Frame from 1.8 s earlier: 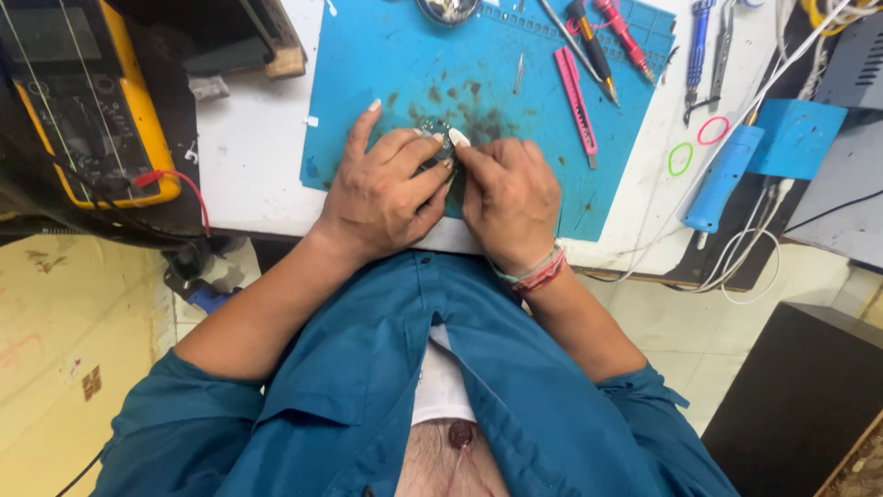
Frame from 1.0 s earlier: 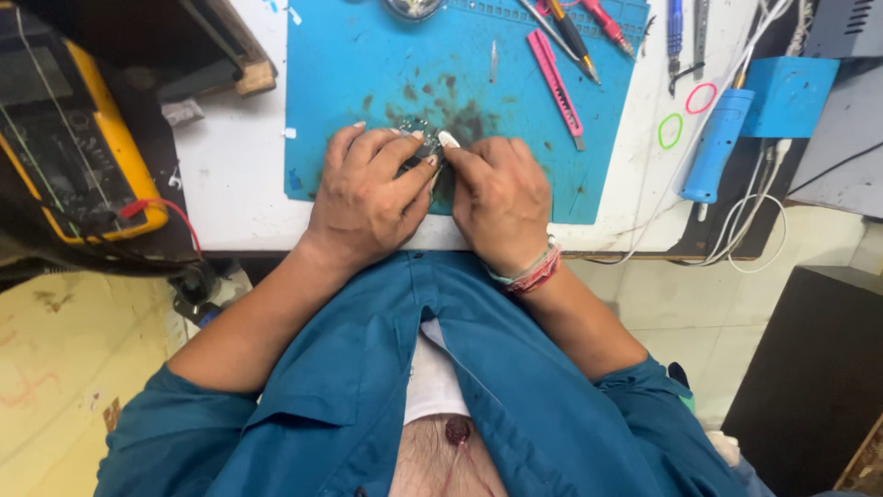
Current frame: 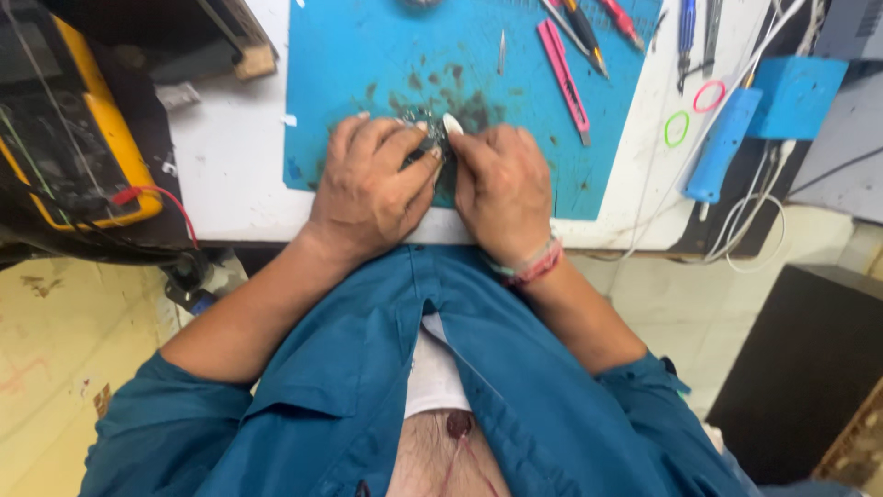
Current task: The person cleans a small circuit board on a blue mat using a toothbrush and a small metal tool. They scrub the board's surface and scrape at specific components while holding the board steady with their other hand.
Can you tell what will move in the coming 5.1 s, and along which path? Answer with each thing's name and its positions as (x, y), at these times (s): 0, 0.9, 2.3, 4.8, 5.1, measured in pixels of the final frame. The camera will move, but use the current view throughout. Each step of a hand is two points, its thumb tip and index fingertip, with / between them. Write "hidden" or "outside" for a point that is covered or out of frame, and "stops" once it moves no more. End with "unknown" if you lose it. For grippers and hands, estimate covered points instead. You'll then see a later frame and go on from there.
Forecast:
small metal blade: (501, 51) (501, 51) (485, 59) hidden hidden
left hand: (434, 175)/(435, 150) (431, 170)/(434, 143) (434, 172)/(432, 148) (439, 94)/(401, 0) (438, 94)/(403, 1)
right hand: (465, 164)/(453, 142) (462, 168)/(447, 146) (488, 68)/(496, 57) unknown

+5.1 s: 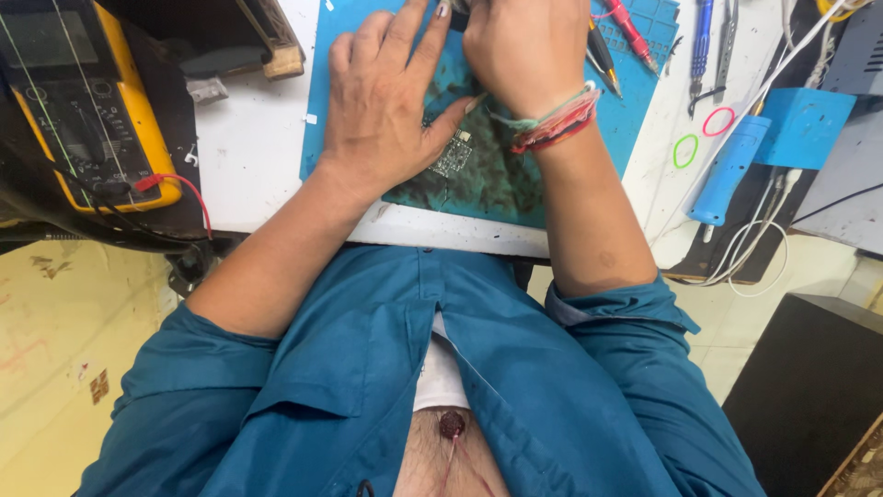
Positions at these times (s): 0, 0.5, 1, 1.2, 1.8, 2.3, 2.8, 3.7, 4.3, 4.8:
round metal tin: hidden (484, 5) (486, 15) (487, 20) (491, 35) stops
left hand: (459, 107)/(434, 15) (463, 106)/(436, 24) (463, 113)/(446, 24) (469, 118)/(448, 19) (438, 107)/(440, 61) (442, 195)/(445, 165) stops

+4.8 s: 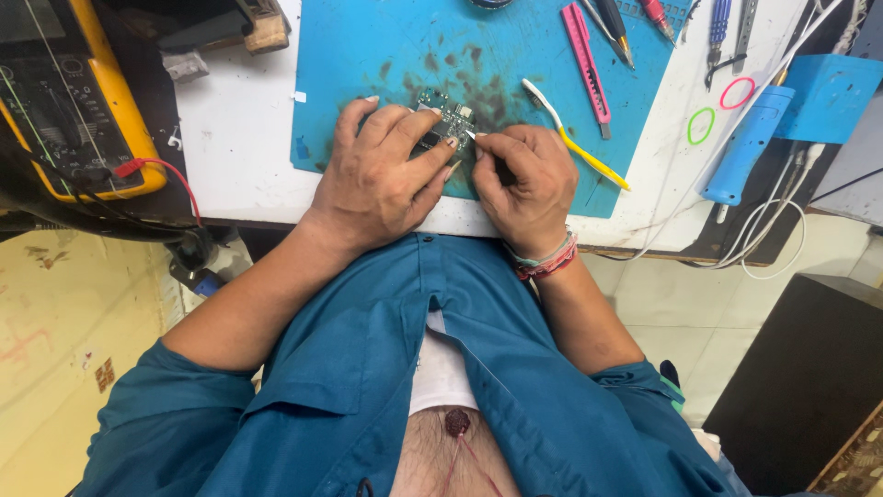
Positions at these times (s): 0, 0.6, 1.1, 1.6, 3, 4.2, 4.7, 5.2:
left hand: (447, 172)/(450, 144) (447, 170)/(450, 141) (448, 171)/(449, 140) (448, 172)/(447, 143) (445, 160)/(435, 98) (446, 160)/(433, 111) stops

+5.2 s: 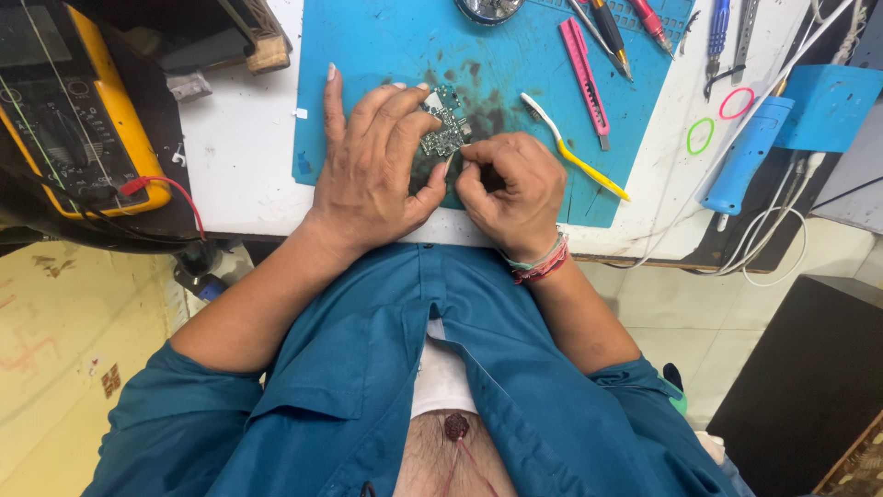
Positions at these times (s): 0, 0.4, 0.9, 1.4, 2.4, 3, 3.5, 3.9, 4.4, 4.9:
small green circuit board: (440, 126) (441, 126) (440, 126) (441, 126) (449, 116) stops

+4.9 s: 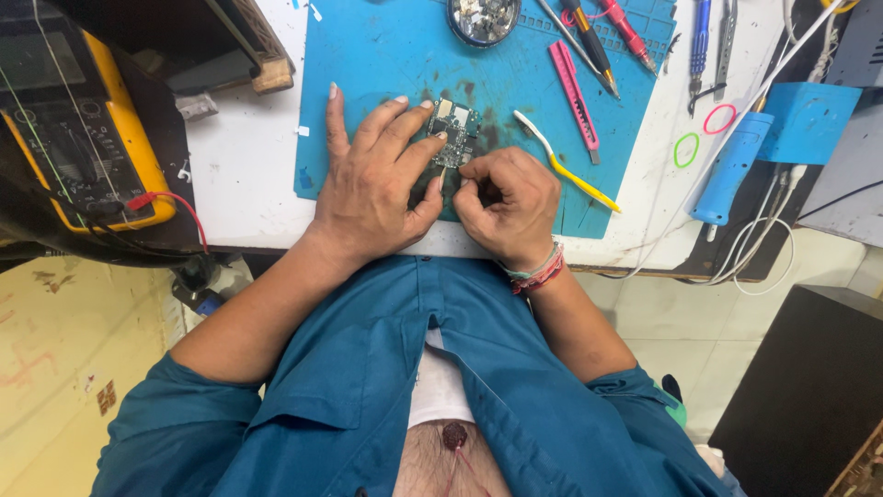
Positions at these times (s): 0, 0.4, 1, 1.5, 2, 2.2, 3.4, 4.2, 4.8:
small green circuit board: (451, 134) (455, 140) (457, 147) (450, 150) (447, 151) (446, 151) (447, 152) (441, 141) (439, 140)
small metal blade: (459, 168) (483, 139) (495, 147) (476, 151) (472, 147) (470, 147) (471, 150) (457, 165) (481, 143)
left hand: (441, 184)/(438, 141) (439, 183)/(448, 111) (456, 182)/(459, 117) (455, 181)/(446, 154) stops
right hand: (471, 178)/(471, 172) (489, 152)/(496, 138) (500, 156)/(510, 145) (482, 158)/(485, 152) (477, 155)/(478, 146) (477, 155)/(478, 147) (478, 157)/(478, 148) (463, 173)/(469, 158) (490, 151)/(492, 142)

